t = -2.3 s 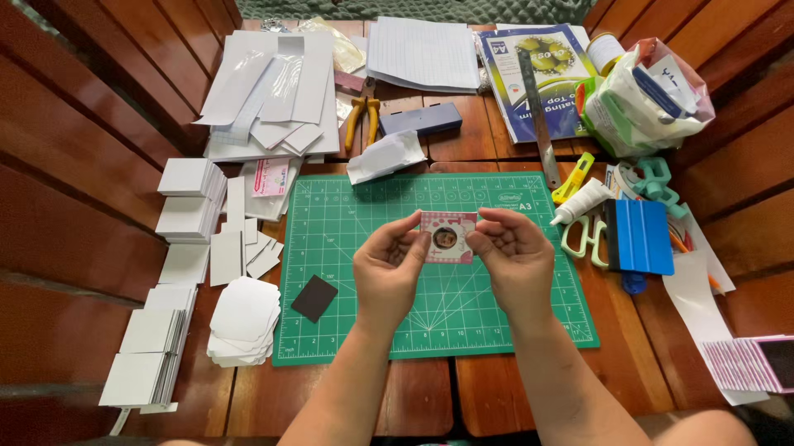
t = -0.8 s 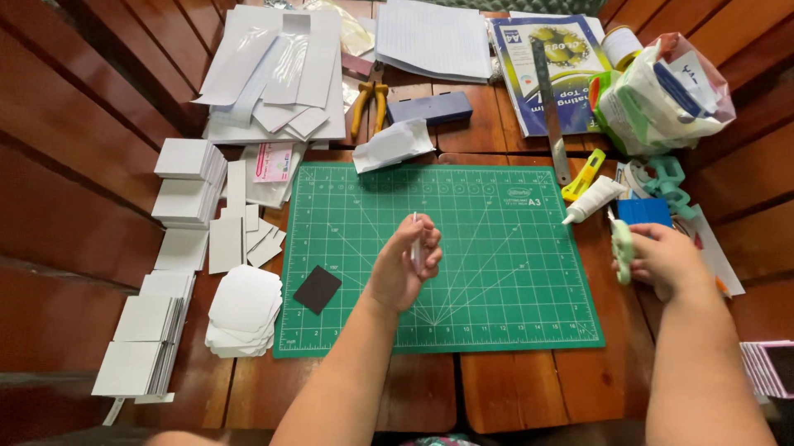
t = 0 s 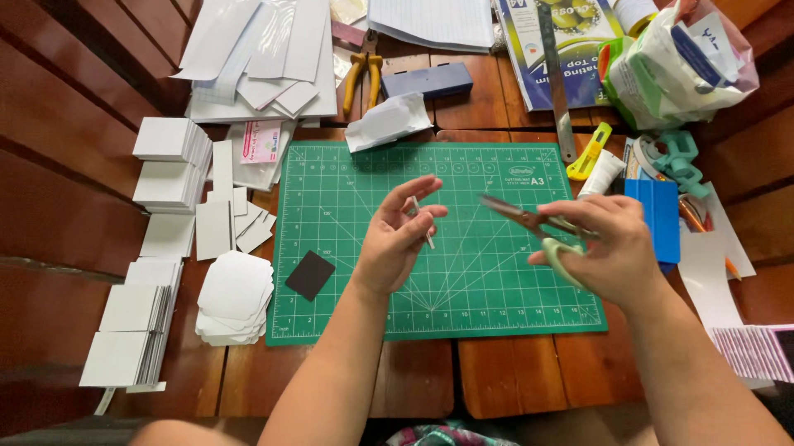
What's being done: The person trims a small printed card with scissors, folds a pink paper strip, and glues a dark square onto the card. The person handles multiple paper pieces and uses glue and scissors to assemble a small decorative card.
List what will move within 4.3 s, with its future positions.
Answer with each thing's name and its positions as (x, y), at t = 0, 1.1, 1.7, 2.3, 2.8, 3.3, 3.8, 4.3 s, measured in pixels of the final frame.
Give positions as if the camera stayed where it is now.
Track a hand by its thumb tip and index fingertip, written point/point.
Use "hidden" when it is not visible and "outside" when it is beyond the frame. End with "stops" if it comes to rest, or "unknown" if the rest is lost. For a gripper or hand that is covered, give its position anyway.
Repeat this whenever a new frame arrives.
small pink printed card: (423, 223) (421, 207) (422, 205) (424, 204) (425, 205) (423, 205) (421, 204) (421, 217)
scissors with pale green handles: (541, 225) (490, 199) (489, 199) (492, 202) (492, 203) (493, 202) (600, 168) (625, 199)
right hand: (532, 262)/(545, 213) (506, 217)/(494, 182) (508, 217)/(496, 184) (512, 220)/(498, 188) (512, 222)/(498, 189) (510, 221)/(499, 190) (578, 178)/(595, 150) (618, 210)/(635, 199)

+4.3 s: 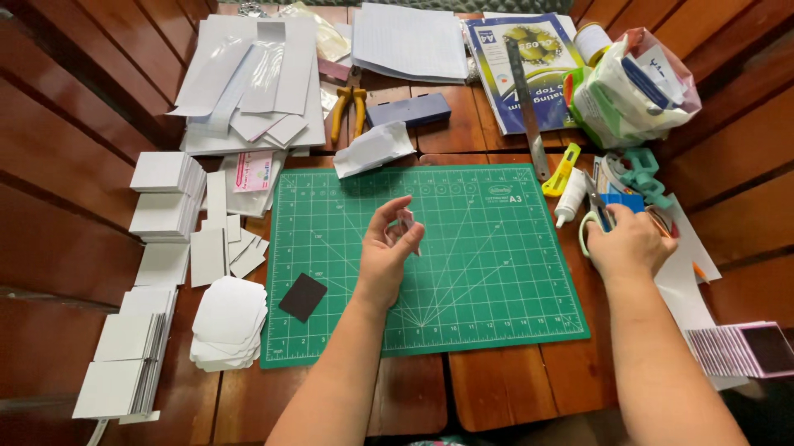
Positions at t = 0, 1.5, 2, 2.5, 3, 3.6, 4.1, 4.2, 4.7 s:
small pink printed card: (407, 234) (418, 237) (418, 240) (420, 242) (420, 241) (416, 241) (424, 238) (423, 238) (411, 237)
scissors with pale green handles: (598, 212) (532, 205) (481, 220) (486, 218) (486, 219) (603, 215) (600, 231) stops
left hand: (419, 228)/(410, 201) (424, 230)/(425, 208) (428, 232)/(426, 210) (428, 234)/(428, 215) (427, 232)/(429, 212) (428, 235)/(426, 214) (431, 232)/(428, 209) (428, 229)/(427, 208) (412, 225)/(406, 210)
right hand: (592, 222)/(607, 211) (531, 228)/(524, 195) (500, 247)/(486, 202) (507, 241)/(490, 201) (505, 237)/(487, 205) (605, 231)/(618, 208) (493, 221)/(492, 204) (441, 237)/(444, 212) (424, 231)/(423, 203)

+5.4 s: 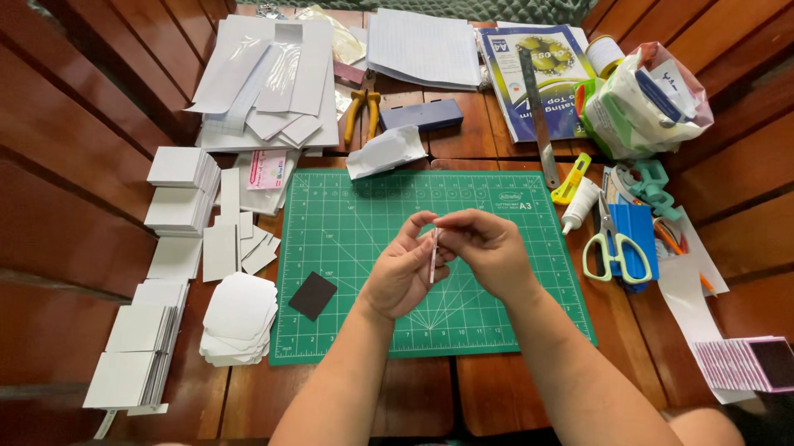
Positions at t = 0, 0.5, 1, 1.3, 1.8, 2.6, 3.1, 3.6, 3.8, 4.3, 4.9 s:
small pink printed card: (434, 255) (432, 260) (432, 267) (427, 260) (427, 261) (430, 271) (428, 275) (430, 277) (429, 277) (429, 281) (428, 287)
left hand: (432, 242)/(433, 219) (436, 249)/(442, 226) (439, 252)/(447, 232) (431, 248)/(442, 228) (431, 249)/(441, 229) (437, 258)/(444, 238) (436, 261)/(444, 241) (438, 261)/(442, 242) (437, 263)/(443, 243) (436, 264)/(443, 244) (438, 274)/(443, 255)
right hand: (437, 235)/(438, 222) (442, 229)/(440, 229) (442, 245)/(439, 241) (435, 241)/(444, 234) (434, 244)/(440, 240) (442, 245)/(433, 245) (440, 251)/(434, 249) (440, 251)/(434, 252) (441, 251)/(435, 254) (440, 255)/(435, 253) (445, 254)/(438, 260)

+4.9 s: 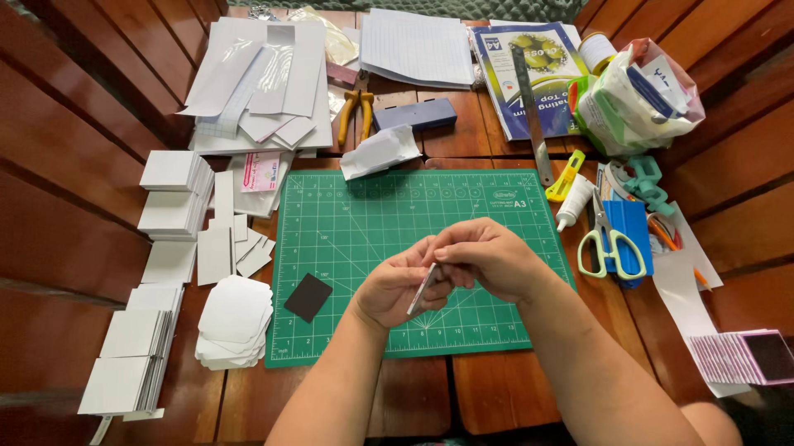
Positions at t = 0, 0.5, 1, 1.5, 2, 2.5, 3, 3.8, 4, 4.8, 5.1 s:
small pink printed card: (422, 287) (420, 286) (429, 281) (422, 241) (421, 243) (423, 243) (440, 263) (450, 269) (448, 268) (457, 266) (451, 241)
left hand: (431, 274)/(436, 256) (427, 273)/(436, 251) (433, 267)/(439, 249) (424, 231)/(416, 222) (425, 232)/(419, 226) (427, 233)/(422, 231) (452, 270)/(448, 273) (446, 276)/(449, 275) (442, 271)/(447, 264) (447, 271)/(447, 263) (448, 253)/(429, 223)
right hand: (438, 254)/(431, 260) (431, 259)/(423, 260) (444, 249)/(435, 253) (436, 238)/(434, 217) (436, 237)/(434, 220) (438, 238)/(441, 223) (456, 268)/(457, 263) (472, 280)/(473, 275) (470, 280)/(455, 283) (464, 278)/(469, 252) (462, 261)/(471, 251)

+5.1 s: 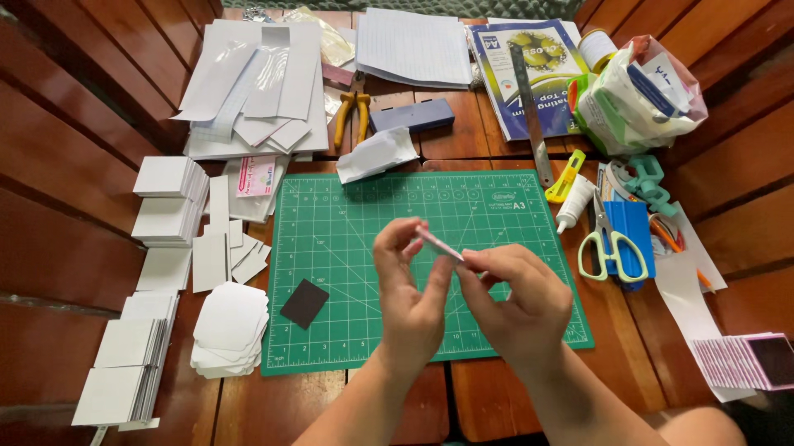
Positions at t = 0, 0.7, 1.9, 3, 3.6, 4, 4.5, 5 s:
small pink printed card: (447, 249) (477, 246) (479, 246) (448, 233) (455, 240) (448, 236) stops
scissors with pale green handles: (605, 240) (605, 240) (605, 240) (603, 229) (512, 241) (498, 230) stops
left hand: (444, 261)/(424, 230) (445, 272)/(473, 228) (455, 273)/(472, 225) (427, 232)/(432, 200) (436, 235)/(449, 208) (429, 226)/(441, 201) stops
right hand: (458, 269)/(467, 259) (451, 267)/(466, 243) (459, 271)/(463, 269) (605, 246)/(611, 225) (511, 263)/(522, 225) (509, 243)/(505, 214) (505, 240)/(497, 214) (501, 244)/(497, 219)

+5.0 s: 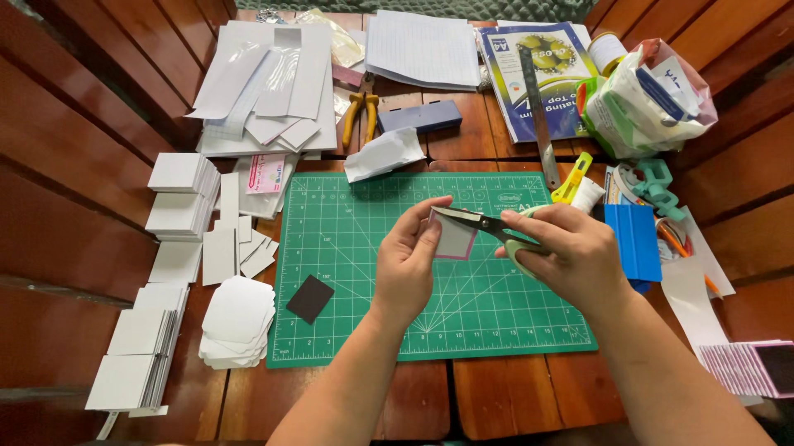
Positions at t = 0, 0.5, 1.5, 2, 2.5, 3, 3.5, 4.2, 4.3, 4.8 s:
small pink printed card: (453, 235) (457, 232) (480, 240) (484, 250) (484, 246) (485, 250) (484, 247) (498, 260) (499, 260) (490, 269)
scissors with pale green handles: (501, 229) (642, 219) (624, 252) stops
left hand: (433, 224)/(445, 199) (436, 223)/(446, 197) (461, 239)/(479, 213) (467, 246)/(485, 222) (455, 244)/(470, 217) (454, 250)/(466, 211) (448, 238)/(470, 217) (479, 269)/(485, 244) (484, 269)/(488, 246) (452, 258)/(474, 249)
right hand: (506, 242)/(502, 217) (638, 235)/(652, 208) (487, 233)/(461, 233) (494, 236)/(467, 236) (483, 252)/(507, 207) (499, 250)/(508, 227) (492, 251)/(510, 229) (508, 268)/(519, 243) (510, 270)/(522, 244) (501, 275)/(513, 250)

